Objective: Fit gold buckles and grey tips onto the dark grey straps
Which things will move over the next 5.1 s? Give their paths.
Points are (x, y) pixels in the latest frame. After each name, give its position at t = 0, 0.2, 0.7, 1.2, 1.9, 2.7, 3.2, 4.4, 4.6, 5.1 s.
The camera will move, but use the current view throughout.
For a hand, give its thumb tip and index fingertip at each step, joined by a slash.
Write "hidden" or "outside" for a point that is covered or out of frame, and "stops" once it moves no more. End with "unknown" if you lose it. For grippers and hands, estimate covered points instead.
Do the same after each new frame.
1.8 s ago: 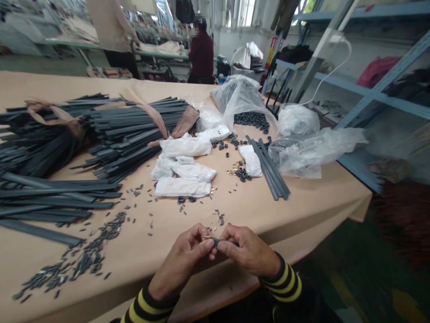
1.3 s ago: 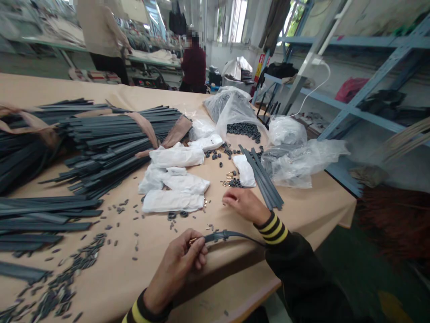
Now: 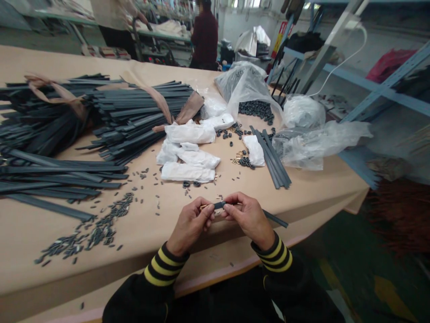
dark grey strap with gold buckle: (243, 209) (240, 209) (231, 210) (235, 215) (248, 202) (250, 200) (236, 215) (230, 218) (230, 218) (227, 220)
small dark grey loop: (223, 205) (218, 205) (219, 209) (221, 216) (220, 209) hidden hidden hidden hidden hidden
left hand: (214, 206)/(212, 211) (214, 207)/(212, 213) (213, 209)/(211, 215) (214, 211)/(212, 217) (218, 209)/(216, 215) (219, 213)/(222, 214) (221, 213)/(221, 218) (223, 208)/(220, 219) (224, 212)/(220, 220) (224, 215)/(221, 222)
right hand: (222, 205)/(224, 203) (221, 206)/(222, 204) (218, 215)/(219, 213) (220, 216)/(220, 218) (222, 210)/(220, 209) (219, 215)/(216, 215) (237, 206)/(235, 207) (222, 220)/(228, 226) (223, 222)/(228, 230) (226, 220)/(229, 234)

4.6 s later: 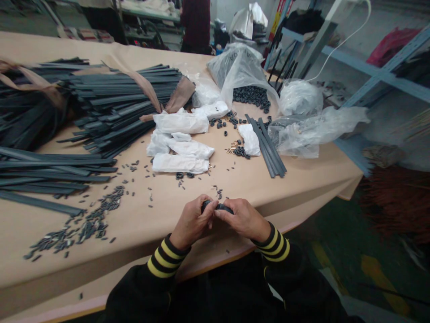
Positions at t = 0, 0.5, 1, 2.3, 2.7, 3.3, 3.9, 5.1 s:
plain dark grey strap: hidden hidden hidden (266, 144) (246, 141) (222, 221) (215, 237) (226, 212)
right hand: (217, 212)/(223, 220) (221, 210)/(224, 223) (221, 214)/(224, 226) (273, 149)/(273, 149) (254, 159)/(252, 161) (240, 233)/(239, 237) (222, 250)/(225, 248) (237, 214)/(231, 216)

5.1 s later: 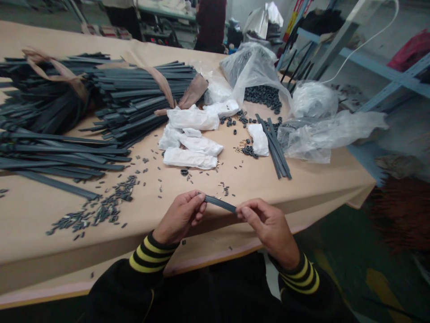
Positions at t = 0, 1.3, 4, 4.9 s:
plain dark grey strap: (232, 208) (233, 224) (232, 213) (240, 215)
small grey tip: hidden hidden (140, 195) (196, 187)
left hand: (207, 196)/(203, 206) (212, 203)/(215, 203) (153, 197)/(146, 195) (201, 189)/(195, 188)
right hand: (243, 211)/(237, 212) (211, 205)/(211, 208) (227, 179)/(227, 177) (242, 171)/(235, 168)

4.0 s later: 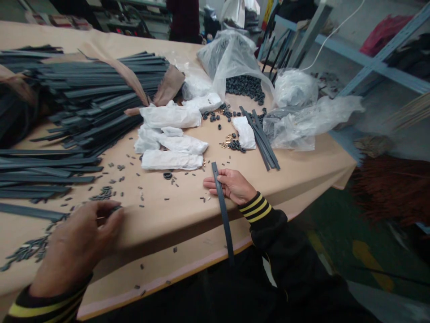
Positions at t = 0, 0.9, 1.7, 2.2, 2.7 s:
plain dark grey strap: (224, 212) (232, 213) (232, 209) (228, 206) (229, 215)
small grey tip: (116, 208) (181, 191) (182, 190) (219, 203) (223, 206)
left hand: (132, 208)/(124, 207) (187, 192)/(181, 191) (187, 190)/(187, 191) (221, 201)/(222, 204) (227, 204)/(231, 208)
right hand: (215, 178)/(215, 176) (230, 168)/(222, 165) (229, 167)/(220, 164) (229, 165)/(222, 157) (228, 165)/(223, 159)

